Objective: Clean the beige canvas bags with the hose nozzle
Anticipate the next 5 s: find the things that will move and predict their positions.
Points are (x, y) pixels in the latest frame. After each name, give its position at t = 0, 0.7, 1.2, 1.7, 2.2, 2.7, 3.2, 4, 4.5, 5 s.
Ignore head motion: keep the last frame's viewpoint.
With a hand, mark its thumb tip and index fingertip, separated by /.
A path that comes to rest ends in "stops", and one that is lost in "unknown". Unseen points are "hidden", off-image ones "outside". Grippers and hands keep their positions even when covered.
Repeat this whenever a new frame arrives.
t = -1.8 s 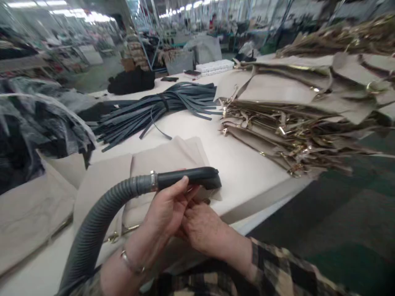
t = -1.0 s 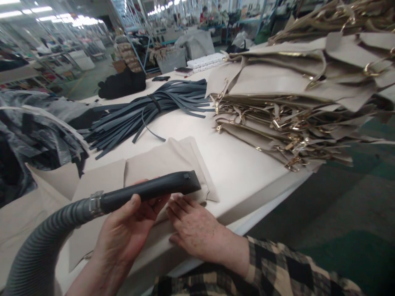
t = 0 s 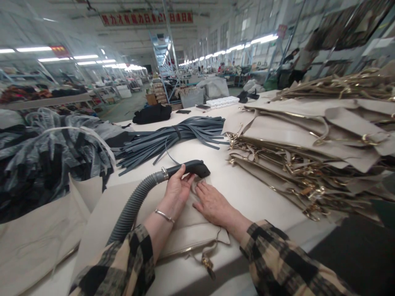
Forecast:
black nozzle with gray ribbed hose: (182, 169) (157, 175) (10, 287) outside outside (77, 220) (76, 223) (106, 208) (109, 204) (46, 241)
beige canvas bag with gold clasps: (173, 226) (166, 220) (150, 219) (160, 223) (169, 226) (187, 220) (191, 218) stops
left hand: (186, 164)/(183, 165) (152, 173)/(149, 175) outside unknown
right hand: (193, 204)/(196, 187) (214, 190)/(211, 183) (188, 229)/(193, 225) unknown

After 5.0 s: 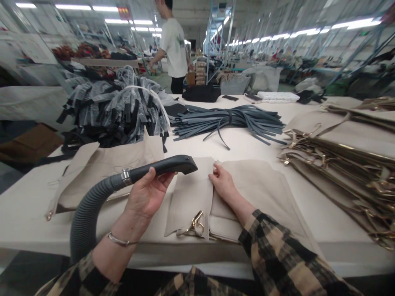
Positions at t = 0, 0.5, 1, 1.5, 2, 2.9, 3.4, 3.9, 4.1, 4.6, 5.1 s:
black nozzle with gray ribbed hose: (157, 168) (175, 162) (165, 161) (149, 218) (159, 222) (173, 219) (114, 229) (138, 249) (157, 246) (152, 252) (158, 231)
beige canvas bag with gold clasps: (239, 194) (238, 196) (237, 197) (240, 196) (243, 194) (244, 195) (240, 200) (236, 198) (236, 199) (236, 200) (234, 186)
left hand: (155, 165)/(154, 165) (179, 161)/(173, 159) (166, 158)/(163, 160) (132, 227)/(143, 209) (155, 230)/(162, 210) (179, 226)/(178, 209) (104, 233)/(110, 217) (129, 261)/(140, 235) (146, 257)/(153, 234) (140, 264)/(149, 238) (157, 237)/(160, 219)

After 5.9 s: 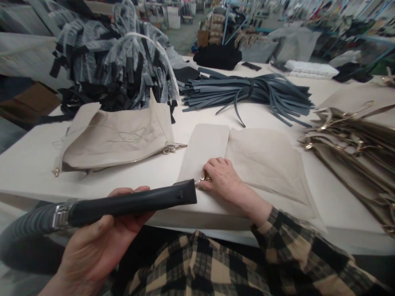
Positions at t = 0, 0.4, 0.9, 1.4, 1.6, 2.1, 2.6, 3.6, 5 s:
black nozzle with gray ribbed hose: (128, 203) (122, 188) (167, 181) (138, 178) (151, 176) (150, 173) (157, 165) (161, 185) (172, 176)
left hand: (112, 212)/(126, 193) (107, 194)/(120, 180) (170, 183)/(169, 171) (131, 175)/(133, 169) (149, 177)/(151, 168) (147, 171)/(150, 163) (156, 163)/(157, 158) (162, 186)/(162, 177) (173, 176)/(172, 168)
right hand: (198, 182)/(205, 174) (213, 176)/(206, 176) (217, 180)/(212, 176) (210, 190)/(208, 191) (215, 184)/(209, 187) (214, 181)/(207, 178) (209, 192)/(194, 187) (218, 209)/(212, 206) (221, 198)/(218, 197)

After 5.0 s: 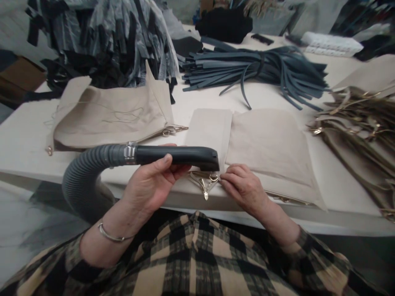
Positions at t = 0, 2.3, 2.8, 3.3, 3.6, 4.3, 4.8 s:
black nozzle with gray ribbed hose: (172, 155) hidden hidden hidden (195, 161) (174, 125) (177, 136)
beige canvas bag with gold clasps: (253, 154) (242, 148) (242, 152) (228, 145) (232, 143) (236, 143) (236, 143)
right hand: (222, 181)/(219, 179) (278, 187)/(267, 177) (281, 154)/(282, 162) (257, 150)/(254, 151) (257, 150)/(250, 148) (257, 151)/(248, 145) (254, 149)/(249, 150)

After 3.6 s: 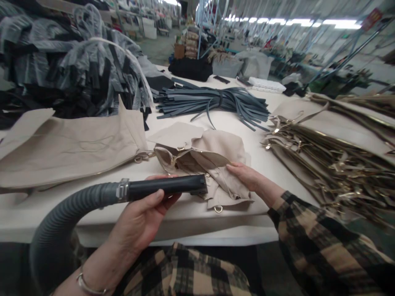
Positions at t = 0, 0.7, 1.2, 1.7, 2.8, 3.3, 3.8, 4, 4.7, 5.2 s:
black nozzle with gray ribbed hose: (162, 187) (142, 155) (144, 165) (187, 168) (153, 196) (151, 202) (182, 193) (182, 196) (184, 195) (164, 197)
beige canvas bag with gold clasps: (204, 163) (206, 163) (207, 163) hidden (200, 157) (198, 157) (201, 158) stops
left hand: (165, 187)/(164, 177) (152, 152)/(143, 151) (150, 161)/(144, 158) (193, 171)/(186, 164) (140, 202)/(150, 186) (139, 206)/(148, 191) (187, 195)/(185, 183) (184, 199)/(183, 187) (187, 200)/(186, 185) (164, 203)/(167, 188)

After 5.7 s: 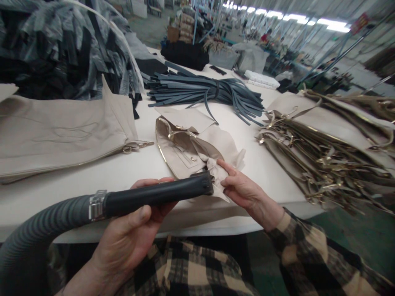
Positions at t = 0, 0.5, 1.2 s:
black nozzle with gray ribbed hose: (153, 195) (159, 198) (112, 194)
beige canvas bag with gold clasps: (197, 152) (197, 151) (186, 148)
left hand: (150, 201)/(155, 184) (152, 206)/(158, 186) (92, 203)/(109, 183)
right hand: (224, 185)/(213, 159) (219, 189)/(212, 164) (174, 135)/(173, 134)

